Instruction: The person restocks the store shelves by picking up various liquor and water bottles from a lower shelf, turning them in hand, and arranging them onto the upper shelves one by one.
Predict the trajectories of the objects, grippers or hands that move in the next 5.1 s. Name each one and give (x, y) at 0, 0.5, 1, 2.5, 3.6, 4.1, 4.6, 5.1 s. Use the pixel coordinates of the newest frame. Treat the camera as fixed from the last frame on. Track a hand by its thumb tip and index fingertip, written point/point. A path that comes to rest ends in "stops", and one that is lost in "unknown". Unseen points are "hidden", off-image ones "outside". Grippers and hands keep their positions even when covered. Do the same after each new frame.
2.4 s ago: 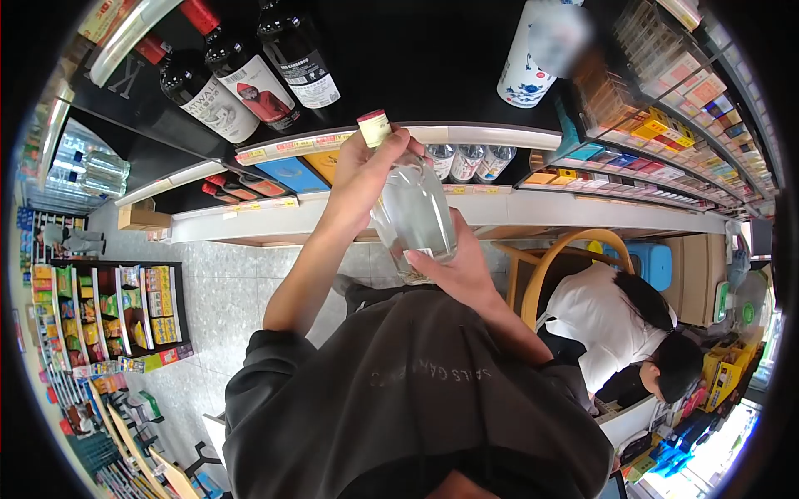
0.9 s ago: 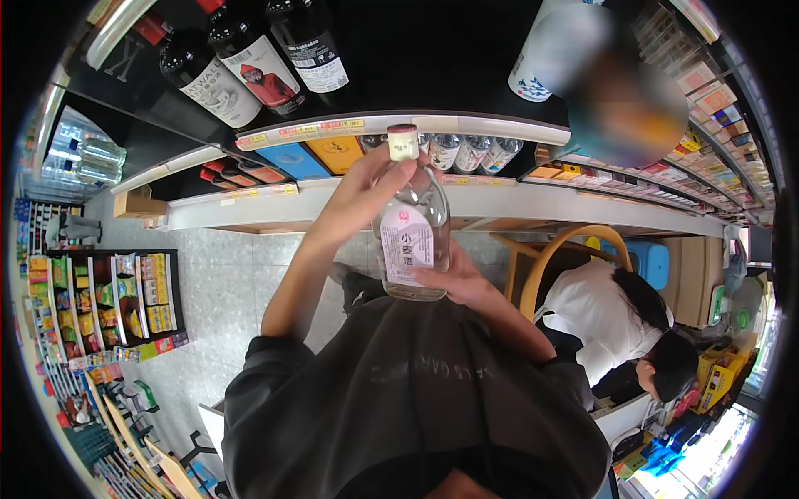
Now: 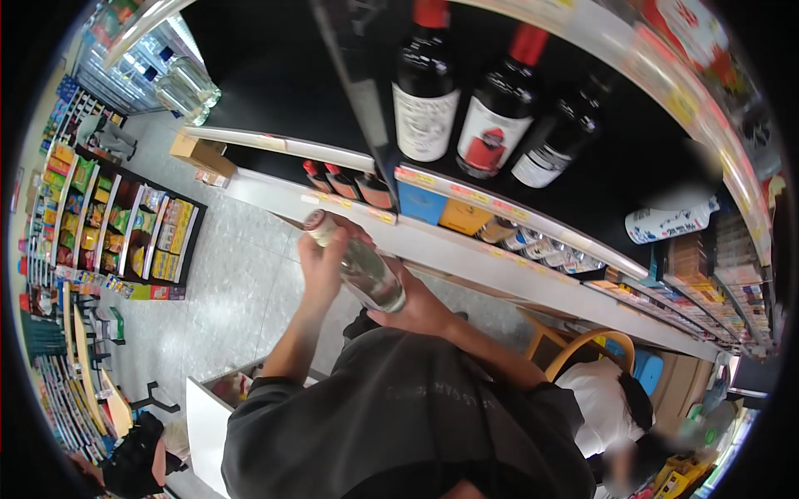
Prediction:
clear glass liquor bottle with red-topped cap: (362, 266) (207, 104) (216, 86) (199, 93) (192, 91) stops
left hand: (343, 231)/(352, 234) (187, 84)/(192, 83) (204, 58)/(210, 59) (286, 260)/(289, 258) (317, 314)/(318, 315) (347, 302)/(345, 303) (539, 290)/(546, 280) (715, 223)/(713, 180)
right hand: (373, 313)/(373, 262) (229, 136)/(236, 94) (223, 116)/(238, 84) (202, 121)/(218, 90) (415, 322)/(420, 328) (440, 372)/(436, 373) (509, 374)/(504, 370) (538, 343)/(537, 336)

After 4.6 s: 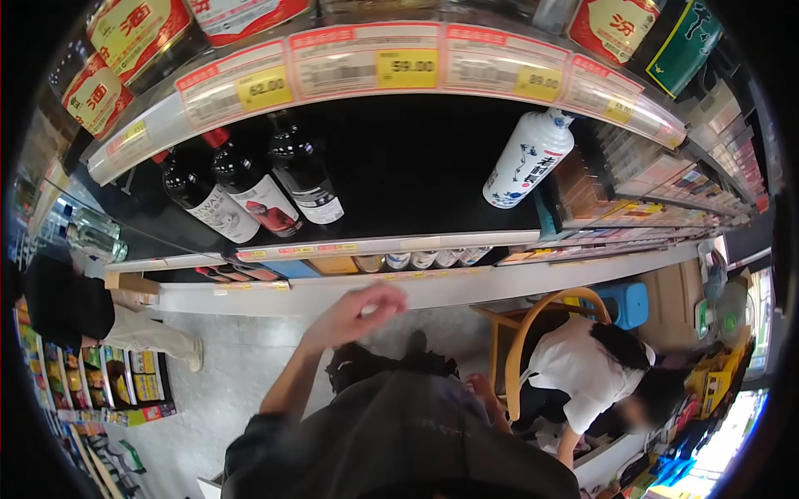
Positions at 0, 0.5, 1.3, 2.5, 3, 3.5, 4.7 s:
white liquor bottle with blue cap: (528, 158) (529, 163) (534, 219) (426, 310) (408, 312) (405, 336) (192, 338)
left hand: (393, 311)/(400, 298) (577, 139)/(555, 91) (596, 239)/(595, 222) (439, 230)/(431, 247) (426, 285)/(416, 286) (385, 275)/(374, 293) (138, 325)/(144, 327)
right hand: (468, 378)/(463, 376) (477, 341)/(474, 335) (512, 298)/(511, 290) (446, 376)/(416, 336) (424, 354)/(454, 313) (450, 404)/(401, 367) (231, 360)/(206, 312)

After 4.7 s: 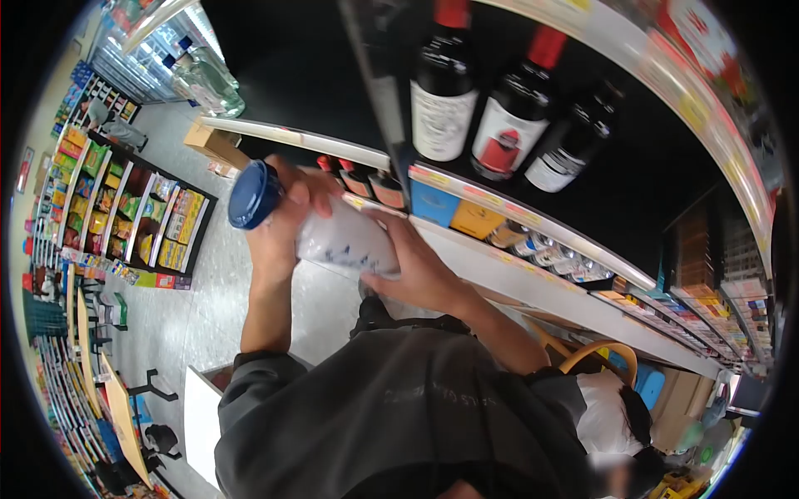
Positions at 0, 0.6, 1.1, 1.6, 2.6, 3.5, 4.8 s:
white liquor bottle with blue cap: (327, 232) (239, 73) (245, 74) (234, 76) (229, 83) stops
left hand: (306, 187)/(298, 192) (223, 44)/(230, 43) (231, 35)/(238, 35) (220, 34)/(193, 25) (305, 297)/(305, 301) (372, 319)/(370, 321) (521, 245)/(524, 222)
right hand: (368, 277)/(370, 211) (243, 110)/(260, 75) (244, 107)/(262, 79) (235, 108)/(254, 81) (417, 332)/(420, 339) (490, 362)/(485, 367) (527, 352)/(523, 350)

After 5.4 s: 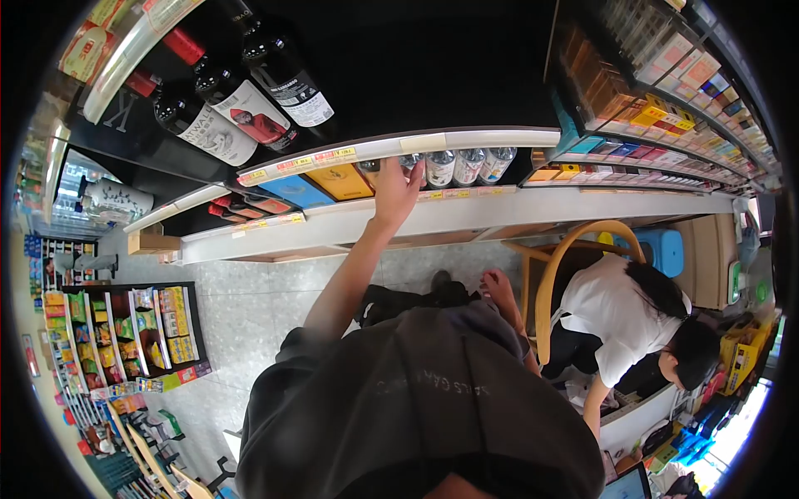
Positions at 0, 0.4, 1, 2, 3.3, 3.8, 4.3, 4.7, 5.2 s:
water bottle with blue butterfly label: (411, 168) (414, 179) (404, 247) (401, 250) (409, 228) (398, 132) (386, 49) (363, 38) (362, 39)
left hand: (419, 165)/(406, 148) (424, 186)/(414, 169) (409, 183)/(396, 179) (377, 184)/(394, 184) (376, 151)/(408, 150) (416, 127)/(428, 81) (398, 270)/(395, 255) (384, 266)/(386, 256) (427, 259)/(429, 249)
right hand: (484, 274)/(482, 273) (482, 263)/(481, 259) (439, 323)/(391, 301) (402, 316)/(393, 276) (425, 299)/(397, 252) (381, 194)/(405, 112) (365, 83)/(385, 46) (344, 70)/(362, 35) (365, 69)/(391, 38)

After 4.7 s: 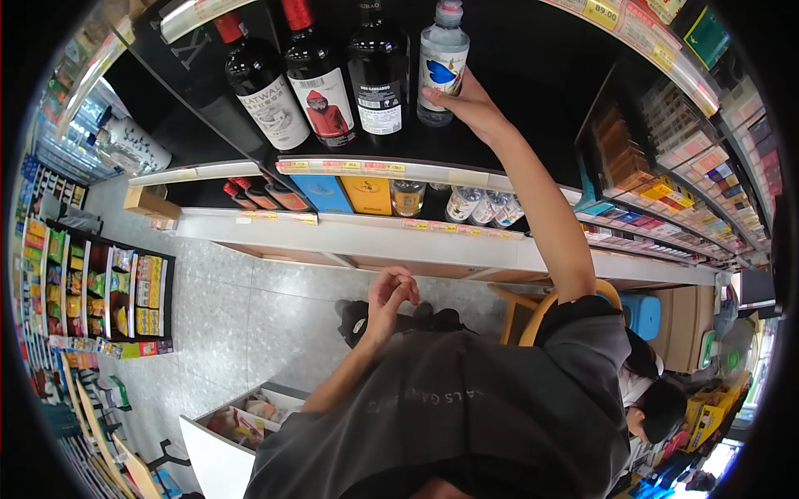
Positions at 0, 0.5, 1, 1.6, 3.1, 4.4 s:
water bottle with blue butterfly label: (438, 186) (438, 186) hidden hidden (450, 268) (432, 269)
left hand: (407, 283)/(411, 274) (444, 285)/(448, 276) (459, 190)/(463, 175) (452, 177)/(451, 168) (473, 216)/(470, 193) (419, 170)/(442, 157)
right hand: (420, 91)/(438, 64) (435, 96)/(461, 74) (475, 295)/(474, 288) (481, 305)/(480, 297) (454, 326)/(424, 293) (470, 321)/(391, 313)

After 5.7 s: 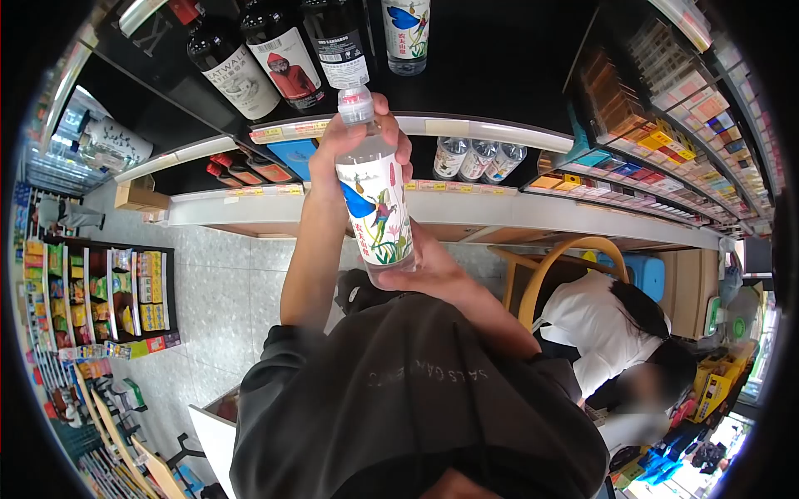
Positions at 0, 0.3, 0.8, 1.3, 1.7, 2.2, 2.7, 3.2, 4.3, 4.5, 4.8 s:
water bottle with blue butterfly label: (373, 197) (393, 202) (457, 44) (423, 39) (411, 41) (397, 43) stops
water bottle with colorful bird label: (449, 157) (449, 157) (449, 157) (449, 157) (449, 157) (449, 157) hidden hidden (451, 190) (383, 203) (340, 202)
left hand: (354, 130)/(383, 107) (382, 169)/(420, 136) (364, 262)/(367, 255) (323, 259)/(325, 251) (324, 253)/(327, 247) (393, 214)/(394, 194) (461, 147)/(457, 140) (462, 146)/(459, 137) (434, 186)/(437, 162) (360, 145)/(367, 130) (292, 134)/(299, 128)
right hand: (381, 279)/(374, 222) (381, 268)/(388, 200) (427, 100)/(460, 56) (402, 87)/(429, 55) (389, 88)/(424, 57) (400, 202)/(412, 180) (384, 263)/(382, 256) (407, 264)/(403, 261) (437, 216)/(458, 177) (377, 253)/(356, 211) (339, 228)/(308, 228)

